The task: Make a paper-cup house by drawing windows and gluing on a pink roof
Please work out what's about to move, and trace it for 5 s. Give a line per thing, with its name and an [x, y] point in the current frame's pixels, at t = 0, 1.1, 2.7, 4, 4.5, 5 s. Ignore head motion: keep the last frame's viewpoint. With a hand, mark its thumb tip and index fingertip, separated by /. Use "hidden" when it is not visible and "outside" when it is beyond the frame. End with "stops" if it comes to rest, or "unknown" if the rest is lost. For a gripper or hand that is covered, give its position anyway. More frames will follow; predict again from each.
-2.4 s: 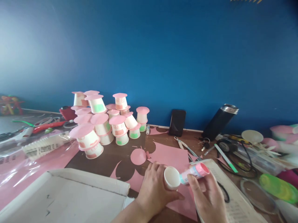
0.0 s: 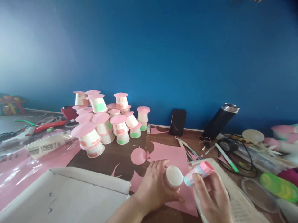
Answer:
pink and blue glue stick: [198, 173] [197, 173] [201, 173] [198, 166] [200, 170] [196, 168]
left hand: [182, 204]/[170, 165] [180, 198]/[174, 172] [183, 204]/[173, 170] [179, 195]/[174, 171] stops
right hand: [195, 175]/[194, 172] [191, 178]/[192, 169] [194, 175]/[195, 172] [200, 164]/[194, 163] [199, 171]/[192, 166] [195, 170]/[192, 169]

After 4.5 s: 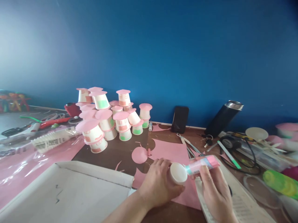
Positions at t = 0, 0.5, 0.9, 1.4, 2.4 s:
pink and blue glue stick: [202, 165] [198, 164] [198, 166] [204, 170] [195, 170]
left hand: [180, 187]/[174, 168] [181, 187]/[174, 167] [185, 192]/[173, 167] [188, 197]/[172, 164] [184, 191]/[175, 168]
right hand: [201, 166]/[194, 162] [197, 165]/[194, 164] [196, 168]/[193, 162] [200, 171]/[197, 168] [191, 173]/[192, 168]

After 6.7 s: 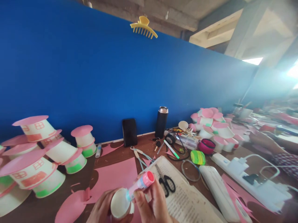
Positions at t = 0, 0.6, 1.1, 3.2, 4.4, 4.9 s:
pink and blue glue stick: [140, 185] [143, 180] [143, 180] hidden [142, 188] [147, 183]
right hand: [138, 192]/[137, 181] [140, 185]/[139, 181] [139, 182]/[139, 181] unknown

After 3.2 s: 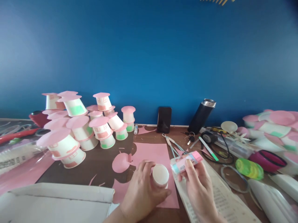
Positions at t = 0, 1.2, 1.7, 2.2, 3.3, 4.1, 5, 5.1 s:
pink and blue glue stick: hidden [180, 172] [184, 170] [184, 169] [182, 170] [183, 164] [179, 173] [180, 175]
left hand: [163, 188]/[157, 167] [162, 184]/[160, 170] [163, 188]/[158, 172] [164, 189]/[157, 171] [167, 193]/[157, 173] [168, 193]/[156, 171] [168, 188]/[156, 172] [167, 188]/[156, 173]

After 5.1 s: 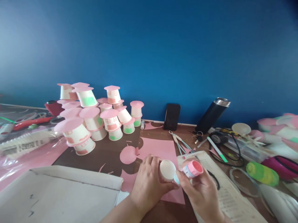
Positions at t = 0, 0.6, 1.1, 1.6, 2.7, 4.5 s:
pink and blue glue stick: [189, 172] [195, 168] [192, 170] [197, 172] [193, 158] [214, 154]
right hand: [178, 173]/[181, 170] [186, 166]/[186, 163] [184, 169]/[183, 166] [188, 169]/[187, 167] [194, 153]/[189, 152] [219, 147]/[212, 152]

